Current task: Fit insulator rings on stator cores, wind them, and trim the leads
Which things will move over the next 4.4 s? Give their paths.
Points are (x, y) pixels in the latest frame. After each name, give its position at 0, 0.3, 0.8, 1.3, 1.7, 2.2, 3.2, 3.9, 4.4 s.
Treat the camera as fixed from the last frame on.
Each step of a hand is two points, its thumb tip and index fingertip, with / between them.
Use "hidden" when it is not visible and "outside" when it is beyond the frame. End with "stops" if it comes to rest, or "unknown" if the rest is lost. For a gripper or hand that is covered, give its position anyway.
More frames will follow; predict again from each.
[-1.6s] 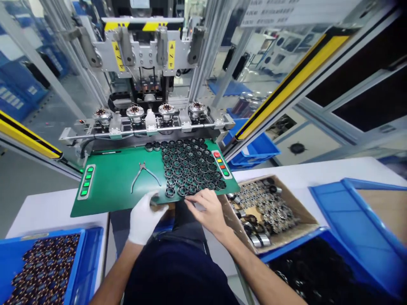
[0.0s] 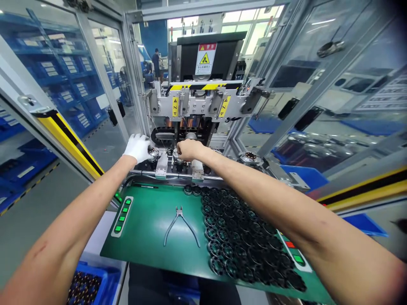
copper-wound stator: (151, 150) (152, 149) (152, 151) (149, 145) (145, 183) (137, 207) hidden hidden hidden
copper-wound stator: (179, 151) (179, 152) (179, 153) (180, 153) (181, 151) (147, 205) hidden hidden hidden
copper-wound stator: (251, 158) (251, 158) (251, 158) (251, 158) (251, 158) (251, 158) (253, 153) (248, 152) (258, 142)
left hand: (153, 155)/(149, 148) (155, 157)/(150, 150) (158, 160)/(151, 152) (156, 152)/(150, 147) (145, 188)/(144, 189) (135, 212)/(137, 212) (221, 156)/(215, 147) (219, 161)/(210, 153) (217, 161)/(211, 153)
right hand: (178, 160)/(180, 153) (177, 166)/(180, 162) (178, 169)/(181, 165) (177, 164)/(179, 160) (180, 162)/(183, 158) (150, 214)/(152, 208) (254, 160)/(255, 154) (247, 167)/(248, 165) (254, 156)/(257, 155)

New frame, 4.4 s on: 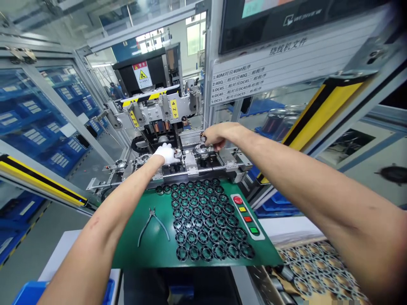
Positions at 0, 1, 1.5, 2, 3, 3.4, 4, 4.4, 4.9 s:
copper-wound stator: (177, 154) (176, 155) (176, 152) (126, 189) (111, 226) stops
copper-wound stator: (203, 137) (179, 207) (178, 220) (164, 229) (120, 225) stops
unwound stator with black insulators: hidden hidden hidden hidden (161, 245) (180, 254) (133, 262) (127, 256) (114, 257)
unwound stator with black insulators: hidden hidden hidden hidden (168, 245) (196, 256) (157, 266) (152, 255) (148, 252)
left hand: (177, 161)/(172, 155) (178, 161)/(174, 154) (178, 152)/(173, 152) (127, 197)/(126, 199) (107, 248)/(105, 234) (181, 261)/(184, 252) (140, 263)/(134, 245) (135, 258)/(130, 245) (125, 256)/(118, 236)
right hand: (201, 151)/(205, 149) (183, 216)/(187, 218) (182, 230)/(185, 232) (168, 239)/(171, 242) (154, 242)/(154, 234) (193, 261)/(193, 255) (152, 274)/(152, 254) (147, 261)/(148, 250) (145, 257)/(145, 241)

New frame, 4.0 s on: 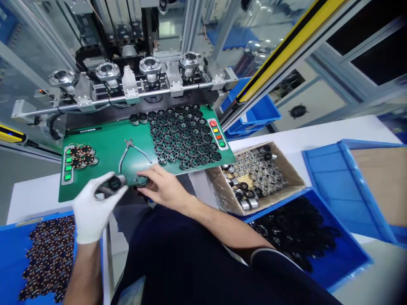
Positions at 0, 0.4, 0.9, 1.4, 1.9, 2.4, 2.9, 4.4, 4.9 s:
unwound stator with black insulators: (114, 183) (106, 184) (91, 185) (76, 172) (39, 69) (56, 74) (65, 84) (60, 82) (60, 82)
unwound stator with black insulators: (141, 180) (133, 177) (130, 174) (117, 150) (105, 68) (105, 70) (101, 78) (104, 74) (104, 74)
unwound stator with black insulators: hidden hidden hidden hidden hidden hidden hidden (142, 186) (105, 185)
unwound stator with black insulators: hidden hidden hidden hidden hidden hidden hidden (154, 178) (140, 177)
left hand: (122, 184)/(112, 173) (116, 185)/(107, 177) (103, 184)/(88, 170) (84, 174)/(78, 162) (42, 67)/(37, 73) (61, 86)/(55, 75) (73, 101)/(66, 78) (151, 197)/(137, 175) (110, 185)/(105, 174)
right hand: (137, 188)/(134, 174) (129, 184)/(128, 176) (127, 181)/(123, 168) (119, 158)/(113, 149) (108, 78)/(99, 64) (111, 81)/(104, 68) (110, 96)/(98, 70) (152, 191)/(160, 173) (137, 183)/(135, 171)

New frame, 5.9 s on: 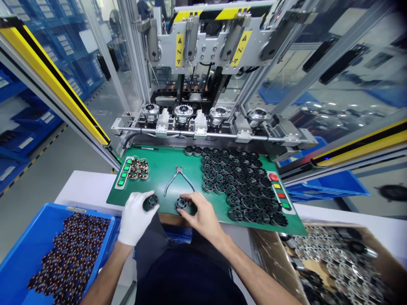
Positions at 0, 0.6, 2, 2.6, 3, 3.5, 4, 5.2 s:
unwound stator with black insulators: (151, 202) (183, 138) (225, 108) (219, 107) (219, 107) (219, 107) (219, 107) hidden
unwound stator with black insulators: (182, 203) (257, 125) (262, 109) (263, 109) (263, 109) (263, 109) (263, 109) hidden
left hand: (155, 203)/(154, 193) (188, 142)/(185, 129) (226, 119)/(231, 100) (164, 112)/(155, 105) (187, 116)/(183, 102) (176, 191)/(182, 181) (194, 188)/(193, 183) unknown
right hand: (180, 209)/(180, 201) (252, 136)/(252, 125) (265, 119)/(258, 102) (267, 121)/(259, 106) (214, 118)/(216, 105) (298, 151)/(284, 137) (277, 203)/(282, 196) outside

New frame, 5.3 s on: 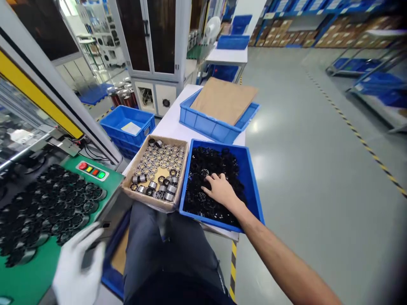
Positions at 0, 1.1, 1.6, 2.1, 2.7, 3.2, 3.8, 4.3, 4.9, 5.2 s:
steel stator core: hidden (164, 165) (165, 171) (168, 171) (172, 171) (171, 171) (167, 172) (169, 172) (170, 172) (169, 167)
black plastic insulator ring: hidden hidden (205, 172) (177, 168) (175, 170) (174, 172) (166, 174) hidden hidden hidden
black plastic insulator ring: hidden hidden hidden hidden (180, 163) (180, 164) (177, 168) (175, 167) stops
right hand: (203, 187)/(206, 181) (209, 197)/(203, 192) (197, 173)/(201, 172) (174, 172)/(176, 166) (174, 176)/(173, 167) (174, 178)/(172, 170) (175, 175)/(176, 167) (176, 172)/(176, 165) (176, 176)/(173, 170) (177, 173)/(179, 164)

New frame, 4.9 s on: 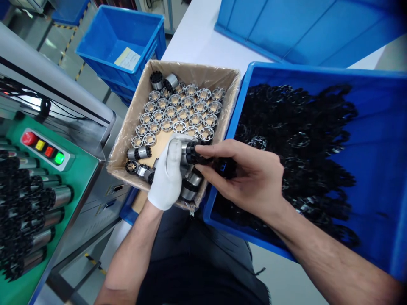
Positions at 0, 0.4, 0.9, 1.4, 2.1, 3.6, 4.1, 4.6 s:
steel stator core: (183, 153) (181, 146) (178, 141) (174, 135) stops
steel stator core: hidden hidden (173, 150) (188, 157) (194, 159) hidden hidden hidden
black plastic insulator ring: hidden (212, 152) (206, 153) (200, 158) (204, 160) hidden hidden hidden
black plastic insulator ring: hidden hidden hidden hidden hidden (207, 153) (201, 154) (200, 159)
left hand: (175, 139)/(195, 142) (183, 144)/(189, 136) (171, 138)/(167, 128) (182, 145)/(201, 140) (189, 153)/(207, 134) unknown
right hand: (198, 165)/(191, 155) (200, 160)/(208, 140) (201, 157)/(204, 147) (207, 154)/(197, 153) (207, 154)/(197, 153) (199, 167)/(206, 141) (198, 171)/(195, 146) (199, 171)/(200, 149)

